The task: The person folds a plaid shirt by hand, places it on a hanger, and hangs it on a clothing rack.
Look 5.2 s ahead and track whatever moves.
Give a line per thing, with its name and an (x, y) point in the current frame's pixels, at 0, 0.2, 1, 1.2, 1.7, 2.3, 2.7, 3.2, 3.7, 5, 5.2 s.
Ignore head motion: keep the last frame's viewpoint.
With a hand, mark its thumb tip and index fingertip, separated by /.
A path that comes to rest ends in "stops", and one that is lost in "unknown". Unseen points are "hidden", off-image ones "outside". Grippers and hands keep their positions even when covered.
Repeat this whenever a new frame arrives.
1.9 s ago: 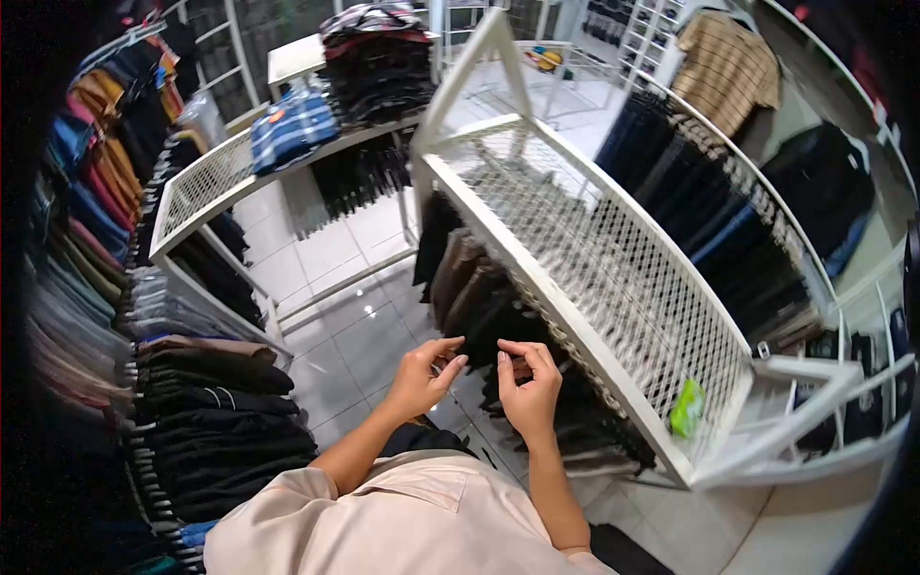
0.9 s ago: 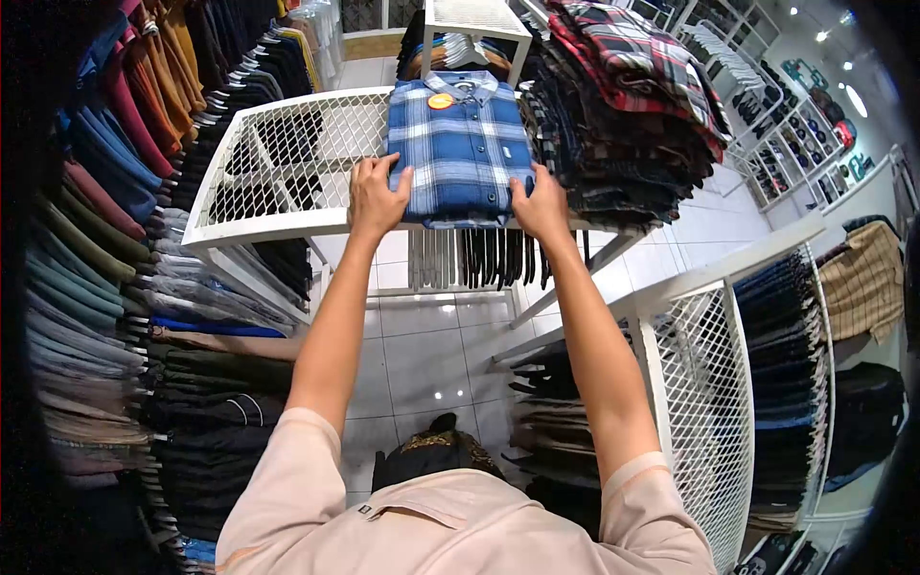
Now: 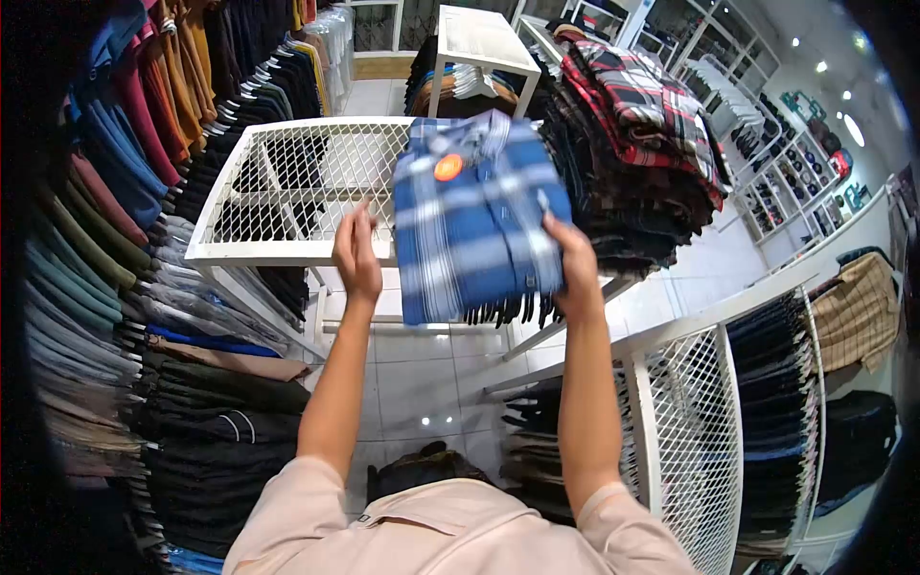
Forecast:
blue plaid shirt with orange tag: (479, 218) (471, 242) (528, 414) (653, 462) (671, 509) (650, 502) (662, 505) (718, 506) (695, 490) (737, 487) (686, 502)
left hand: (359, 216)/(369, 203) (409, 273)/(407, 280) (462, 406)/(471, 381) (619, 471)/(614, 423) (671, 486)/(678, 455) (674, 468)/(668, 441) (699, 461)/(689, 451) (761, 453)/(752, 450) (703, 454)/(703, 420) (755, 446)/(755, 425) (703, 460)/(707, 428)
right hand: (545, 217)/(527, 217) (531, 257)/(526, 259) (592, 444)/(591, 415) (684, 512)/(696, 476) (672, 545)/(674, 543) (672, 536)/(673, 536) (698, 530)/(693, 526) (749, 540)/(747, 535) (704, 537)/(698, 540) (752, 532)/(738, 535) (699, 544)/(687, 545)

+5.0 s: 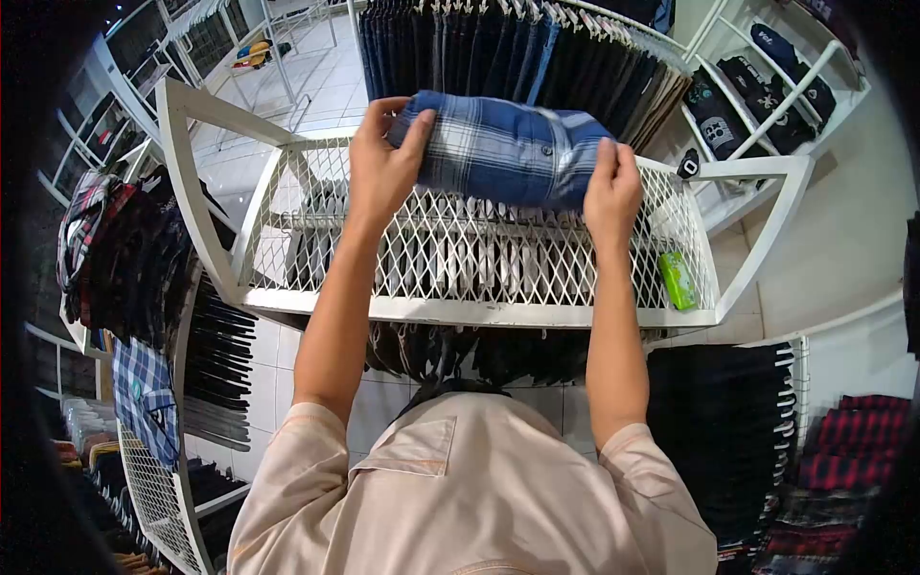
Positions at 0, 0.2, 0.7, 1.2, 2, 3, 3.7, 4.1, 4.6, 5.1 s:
blue plaid shirt with orange tag: (503, 151) (501, 225) (505, 248) (499, 248) (495, 242) (484, 243) (496, 246) (485, 215) (489, 233) (482, 240)
left hand: (433, 116)/(408, 107) (430, 199)/(396, 177) (449, 303)/(415, 246) (440, 299)/(402, 255) (573, 190)/(556, 174) (468, 149)/(472, 155) (401, 130)/(389, 130) (358, 97)/(349, 100) (366, 302)/(347, 317) (341, 305)/(347, 329)
right hand: (604, 141)/(601, 161) (585, 216)/(582, 229) (584, 282)/(573, 282) (571, 313)/(569, 316) (551, 330)/(577, 326) (517, 184)/(527, 182) (589, 152)/(587, 155) (670, 116)/(675, 122) (583, 273)/(595, 289) (611, 257)/(589, 251)

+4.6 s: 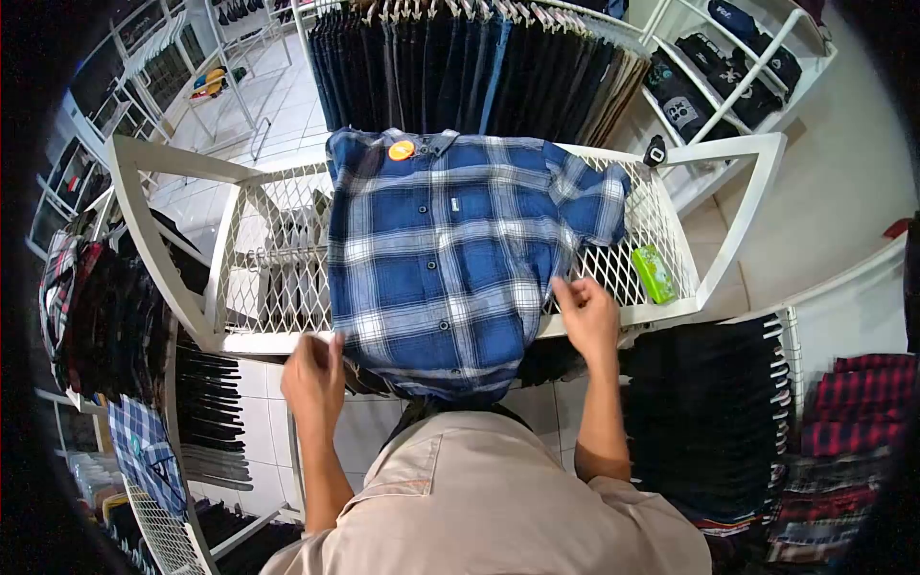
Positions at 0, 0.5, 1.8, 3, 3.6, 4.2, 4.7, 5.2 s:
blue plaid shirt with orange tag: (453, 252) (447, 260) (446, 256) (415, 240) (418, 263) (433, 273) (440, 265) (434, 237)
left hand: (338, 339)/(322, 355) (313, 347)/(323, 369) (395, 380)/(389, 359) (260, 151)/(241, 152) (317, 354)/(312, 373) (296, 358)/(263, 361) (300, 260)/(296, 270) (281, 143)/(253, 141)
right hand: (553, 282)/(568, 295) (582, 261)/(559, 257) (419, 115)/(418, 125) (449, 136)/(460, 141) (579, 302)/(600, 290) (593, 292)/(610, 284) (576, 220)/(596, 205) (603, 111)/(609, 95)

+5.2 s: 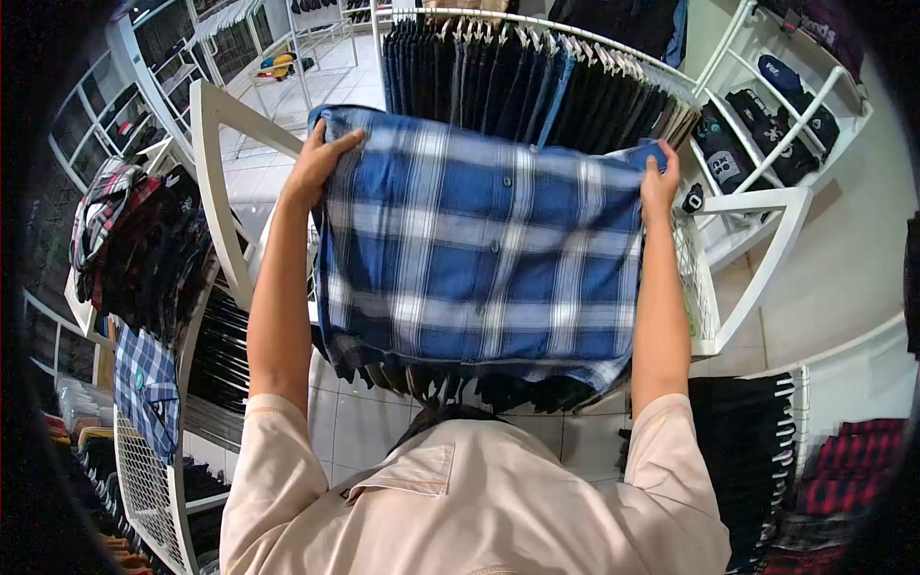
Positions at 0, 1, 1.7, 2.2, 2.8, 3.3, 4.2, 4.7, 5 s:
blue plaid shirt with orange tag: (482, 247) (486, 259) (486, 270) (489, 269) (648, 237) stops
left hand: (363, 130)/(331, 124) (380, 158)/(359, 167) (328, 310)/(324, 318) (315, 325)/(322, 340) (348, 356)/(335, 345) (660, 451)/(660, 429) unknown
right hand: (650, 153)/(658, 139) (606, 180)/(629, 175) (623, 332)/(645, 302) (633, 347)/(646, 324) (628, 403)/(665, 382) (719, 480)/(740, 463) unknown

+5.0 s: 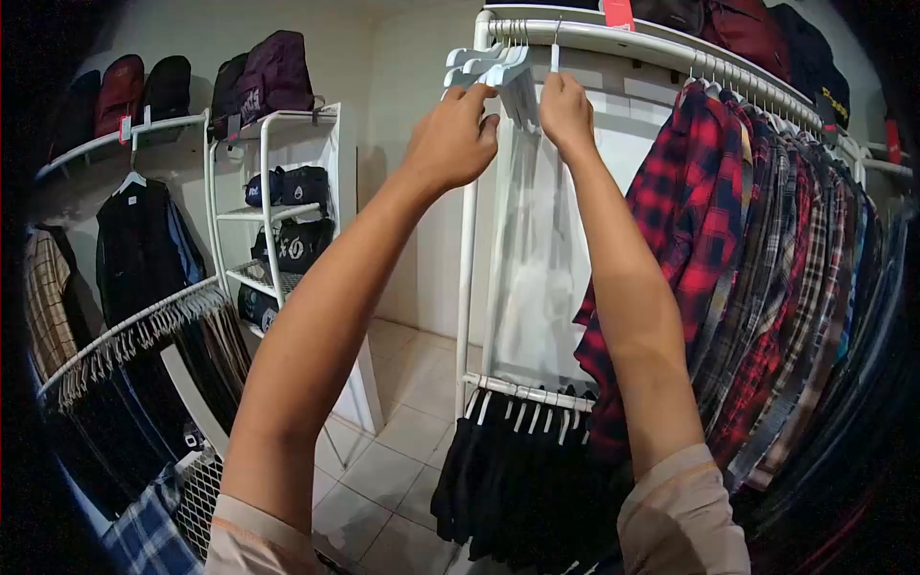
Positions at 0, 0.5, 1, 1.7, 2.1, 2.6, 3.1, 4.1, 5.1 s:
white hanger with red label: (555, 60) (482, 277) (239, 569) hidden hidden hidden hidden hidden hidden
left hand: (492, 117)/(488, 95) (425, 317)/(404, 265) outside/(212, 568) unknown
right hand: (554, 74)/(547, 89) (643, 342)/(600, 322) outside/(377, 566) unknown

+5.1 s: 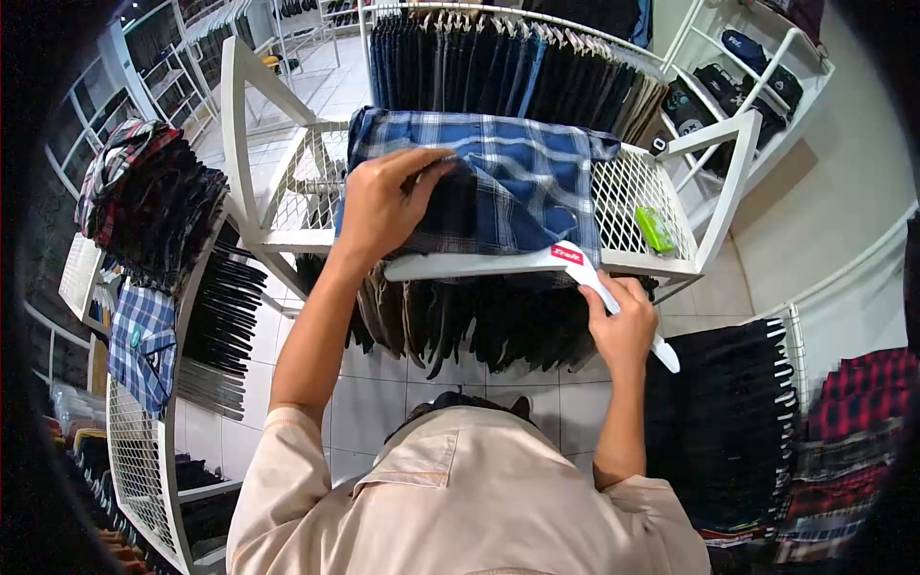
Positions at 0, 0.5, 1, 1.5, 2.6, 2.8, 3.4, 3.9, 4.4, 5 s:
blue plaid shirt with orange tag: (482, 180) (477, 188) (466, 177) (472, 186) (502, 189) (511, 185) (500, 183) (485, 181) (477, 180) (472, 179)
white hanger with red label: (566, 257) (482, 299) (555, 226) (633, 285) (603, 259) hidden hidden hidden hidden hidden
left hand: (445, 173)/(450, 156) (452, 187)/(455, 176) (435, 211)/(439, 199) (448, 237)/(454, 223) (455, 192)/(455, 179) (452, 190)/(452, 177) (472, 202)/(480, 179) (467, 211)/(480, 190) (485, 200)/(479, 173) (484, 206)/(483, 178)
right hand: (587, 289)/(602, 273) (517, 319)/(522, 290) (577, 249)/(590, 237) (587, 231)/(602, 211) (623, 257)/(629, 245) (638, 270)/(640, 251) (618, 269)/(623, 248) (600, 268)/(596, 237) (592, 223)/(606, 216) (578, 216)/(591, 222)

